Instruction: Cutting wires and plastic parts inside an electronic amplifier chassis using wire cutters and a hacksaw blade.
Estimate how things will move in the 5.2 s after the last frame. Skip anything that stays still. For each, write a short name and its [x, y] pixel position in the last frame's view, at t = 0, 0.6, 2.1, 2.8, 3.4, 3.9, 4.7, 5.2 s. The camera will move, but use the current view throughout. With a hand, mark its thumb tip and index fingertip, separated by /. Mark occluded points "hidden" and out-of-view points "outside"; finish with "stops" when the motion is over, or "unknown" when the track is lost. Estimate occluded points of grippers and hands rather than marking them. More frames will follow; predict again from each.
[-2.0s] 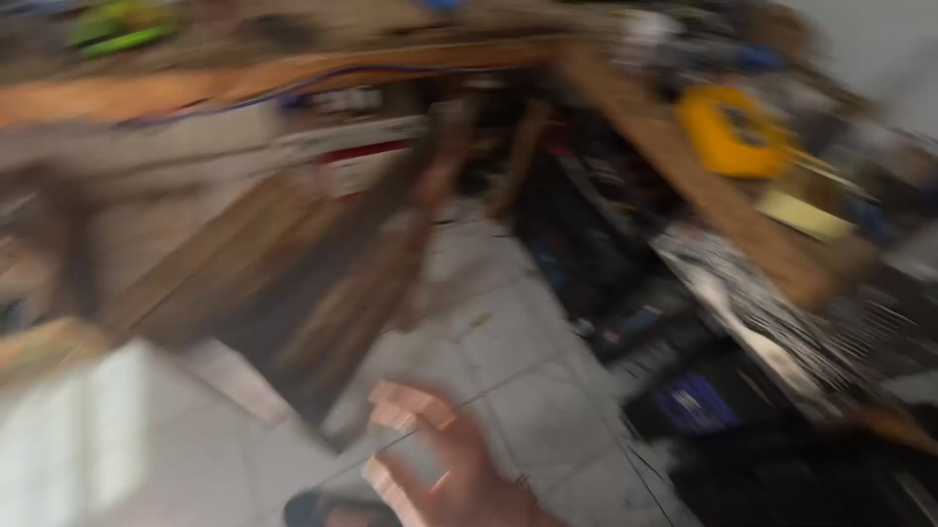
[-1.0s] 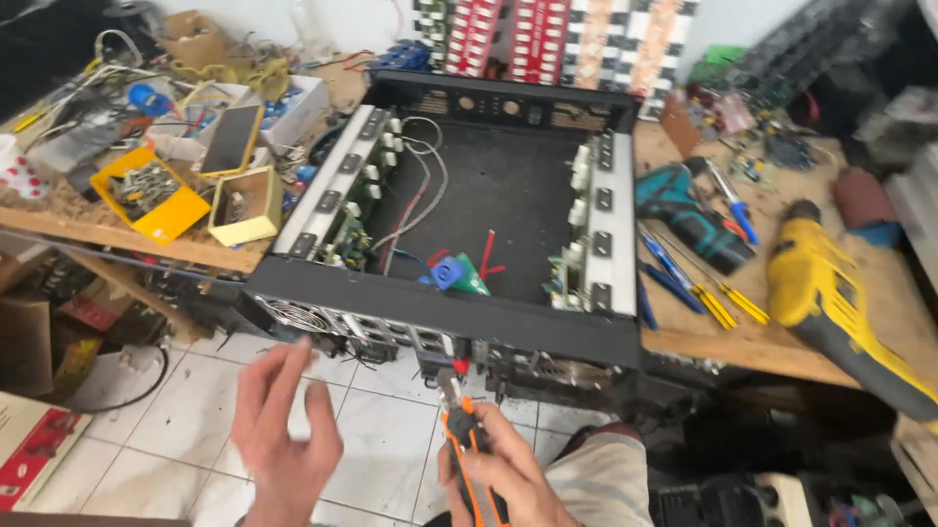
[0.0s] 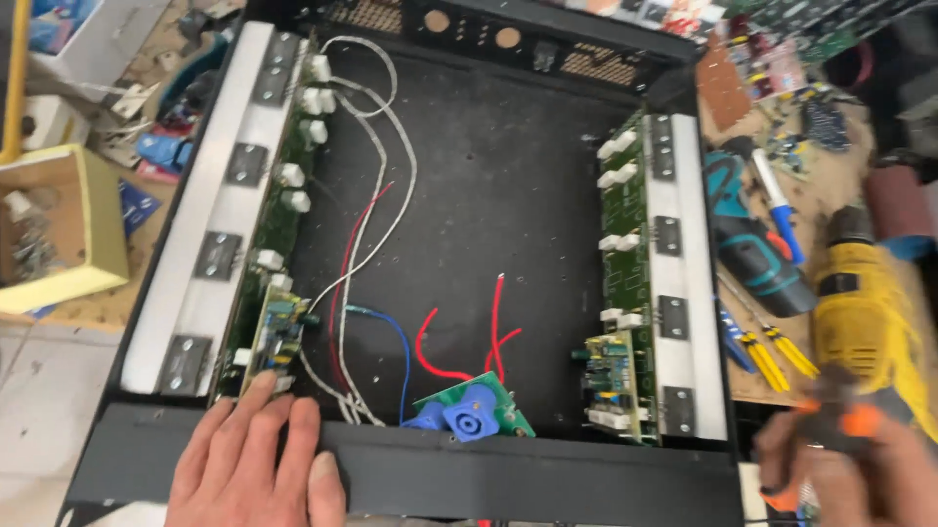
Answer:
orange and black utility knife: [835, 429] [723, 490] [588, 461] [585, 467] [586, 456] [578, 454] [579, 457] [616, 408]
small green circuit board with blue connector: [472, 413] [472, 413] [477, 391] stops
left hand: [326, 452]/[318, 404] [359, 449]/[339, 381] [470, 421]/[497, 395] [480, 416]/[505, 357] [485, 416]/[500, 357] [486, 420]/[510, 353] [490, 418]/[517, 363] [488, 416]/[477, 396]
right hand: [803, 420]/[758, 402] [713, 502]/[717, 438] [542, 517]/[575, 418] [523, 504]/[573, 422] [531, 501]/[560, 418] [521, 490]/[562, 407] [543, 476]/[561, 413] [630, 467]/[634, 392]

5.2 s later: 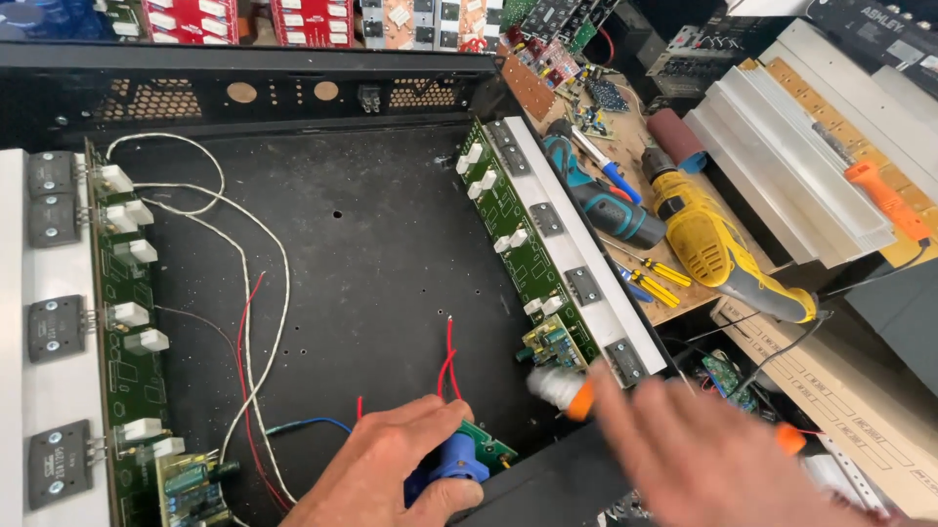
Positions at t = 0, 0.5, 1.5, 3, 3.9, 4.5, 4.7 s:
orange and black utility knife: [589, 401] [580, 466] [637, 412] [583, 462] [580, 464] [624, 413] [594, 472]
left hand: [482, 476]/[460, 460] [485, 476]/[472, 437] [480, 477]/[460, 463] [481, 473]/[459, 461] stops
right hand: [625, 449]/[598, 379] [562, 511]/[545, 428] [657, 447]/[630, 365] [562, 525]/[547, 427] [565, 504]/[540, 429] [627, 476]/[623, 361] [583, 514]/[562, 428]

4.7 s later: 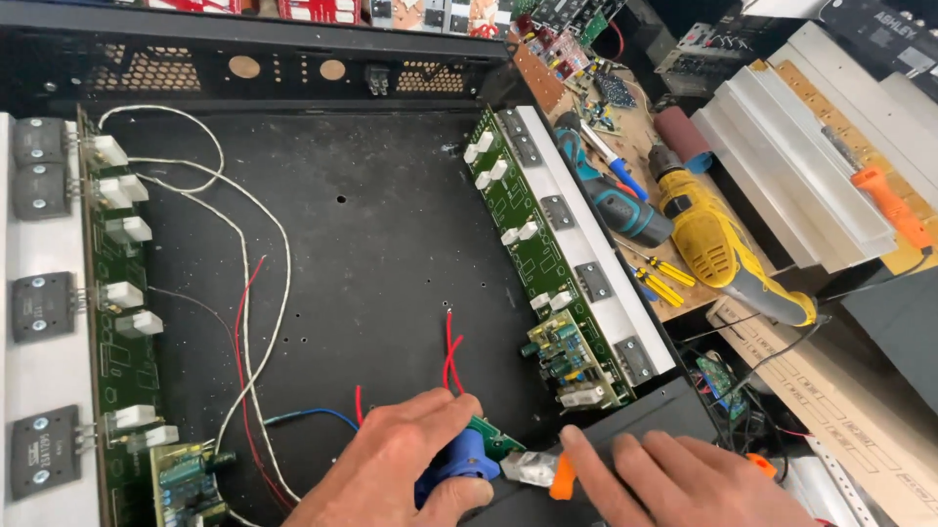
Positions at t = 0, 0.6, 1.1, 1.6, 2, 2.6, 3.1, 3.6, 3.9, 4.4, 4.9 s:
orange and black utility knife: [601, 474] [584, 466] [588, 467] [594, 481] [587, 470] [653, 344] [587, 468] [583, 470] [642, 365] [587, 470] [570, 460]
left hand: [488, 470]/[456, 460] [494, 473]/[465, 455] [491, 474]/[475, 432] [493, 473]/[481, 410] [491, 473]/[479, 437] [481, 470]/[470, 449] [488, 468]/[483, 397] [490, 474]/[485, 415] [483, 473]/[472, 421] [491, 475]/[486, 410] [491, 475]/[481, 423]
right hand: [588, 516]/[569, 428] [572, 500]/[547, 429] [579, 490]/[560, 424] [585, 507]/[559, 436] [580, 495]/[547, 434] [668, 437]/[631, 357] [581, 494]/[549, 431] [574, 492]/[545, 428] [660, 439]/[630, 349] [571, 508]/[547, 426] [624, 463]/[585, 383]

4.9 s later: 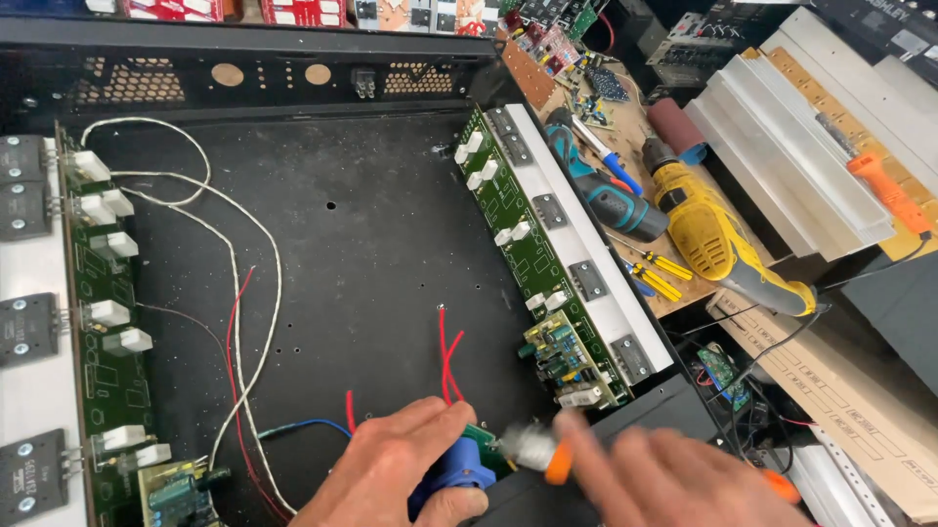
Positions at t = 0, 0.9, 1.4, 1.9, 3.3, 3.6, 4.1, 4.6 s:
orange and black utility knife: [572, 463] [586, 474] [602, 454] [588, 474] [587, 473] [671, 381] [588, 477] [641, 350]
left hand: [490, 480]/[481, 427] [490, 483]/[472, 453] [472, 470]/[472, 442] [490, 481]/[467, 459] [486, 479]/[455, 467] [487, 481]/[462, 468] [490, 476]/[465, 464] [494, 480]/[469, 464]
right hand: [626, 464]/[585, 384] [578, 500]/[544, 437] [617, 502]/[598, 405] [574, 508]/[546, 433] [572, 515]/[545, 432] [676, 432]/[650, 344] [575, 515]/[545, 438] [671, 435]/[631, 359]

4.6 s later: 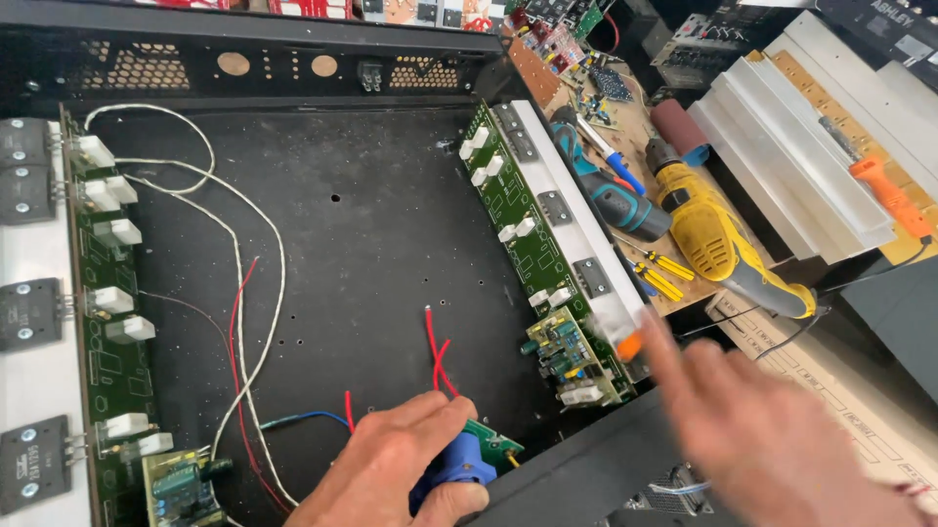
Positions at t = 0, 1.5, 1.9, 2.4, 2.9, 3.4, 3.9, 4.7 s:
orange and black utility knife: [636, 347] [586, 476] [582, 468] [611, 461] [587, 468] [649, 406] [586, 467] [629, 367]
left hand: [488, 474]/[463, 459] [488, 476]/[481, 420] [486, 479]/[472, 444] [482, 477]/[468, 450] [487, 475]/[473, 447] [487, 480]/[482, 421] [492, 475]/[482, 433] [488, 480]/[478, 441]
right hand: [664, 431]/[627, 356] [569, 519]/[548, 434] [559, 513]/[544, 422] [607, 500]/[591, 399] [566, 522]/[546, 428] [672, 442]/[630, 361] [565, 520]/[546, 426] [625, 486]/[616, 375]

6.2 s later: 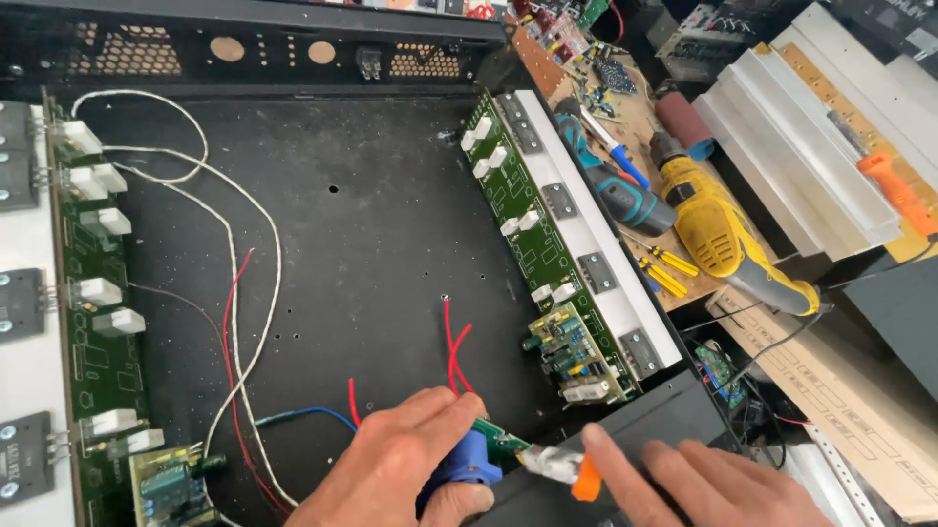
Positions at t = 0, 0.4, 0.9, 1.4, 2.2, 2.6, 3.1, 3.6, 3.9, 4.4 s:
orange and black utility knife: [604, 479] [591, 477] [590, 471] [607, 474] [639, 377] [600, 463] [602, 463] [595, 463] [591, 464] [614, 465]
left hand: [486, 480]/[469, 449] [482, 481]/[477, 440] [475, 481]/[478, 436] [479, 479]/[471, 446] [481, 476]/[465, 450] [482, 474]/[477, 440] [485, 477]/[482, 429] [486, 474]/[480, 435] [486, 478]/[482, 431] [476, 478]/[466, 450]
right hand: outside/[590, 419] outside/[554, 427] outside/[551, 418] outside/[573, 423] [621, 487]/[616, 377] outside/[558, 425] [605, 496]/[585, 386] outside/[556, 417] outside/[549, 416] [594, 520]/[583, 410]

